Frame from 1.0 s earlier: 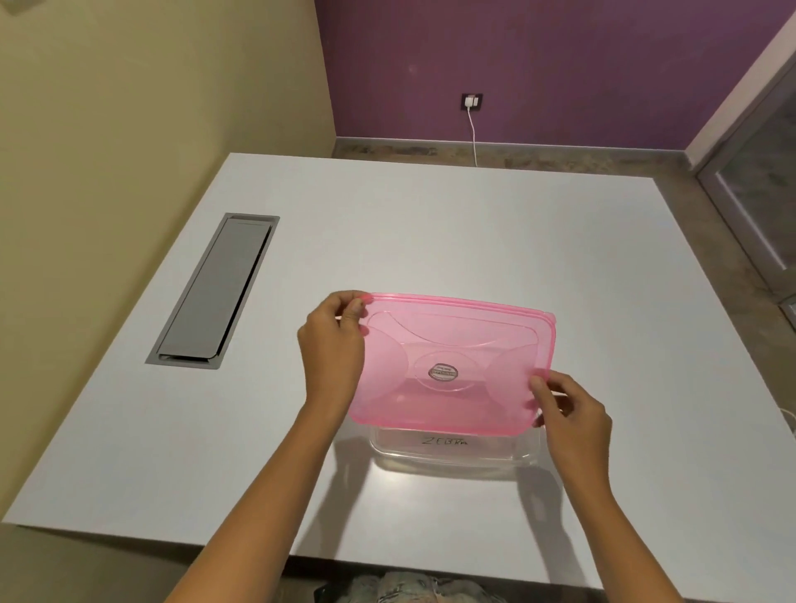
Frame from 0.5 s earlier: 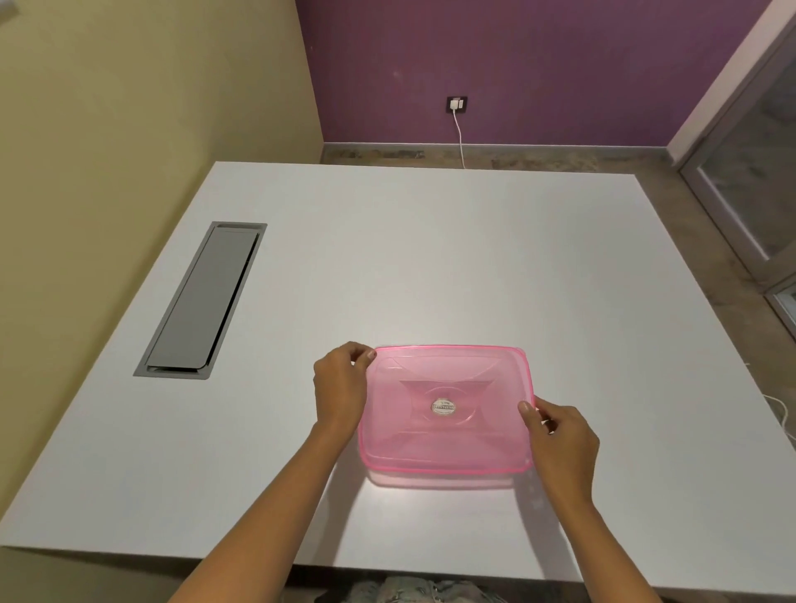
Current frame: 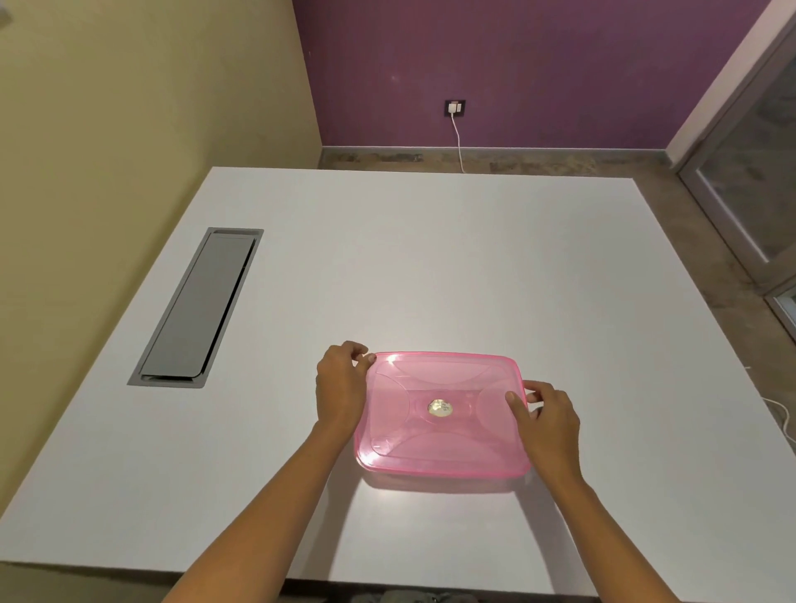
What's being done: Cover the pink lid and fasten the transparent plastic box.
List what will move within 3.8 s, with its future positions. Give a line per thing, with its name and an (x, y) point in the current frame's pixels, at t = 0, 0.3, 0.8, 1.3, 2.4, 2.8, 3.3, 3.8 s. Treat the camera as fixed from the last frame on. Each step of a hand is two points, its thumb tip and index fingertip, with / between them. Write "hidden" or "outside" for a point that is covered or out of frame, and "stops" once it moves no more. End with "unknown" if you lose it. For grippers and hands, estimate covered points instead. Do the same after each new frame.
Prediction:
left hand: (367, 353)/(365, 353) (371, 362)/(367, 357) (373, 361)/(369, 355) (356, 346)/(361, 349) (338, 387)/(347, 410) (333, 400)/(347, 415) (329, 391)/(350, 422) (329, 393)/(348, 421)
right hand: (512, 391)/(522, 382) (505, 351)/(503, 357) (507, 357)/(498, 366) (511, 365)/(500, 369) (512, 363)/(502, 366) (512, 363)/(502, 366) (514, 365)/(518, 378) (528, 391)/(526, 417)

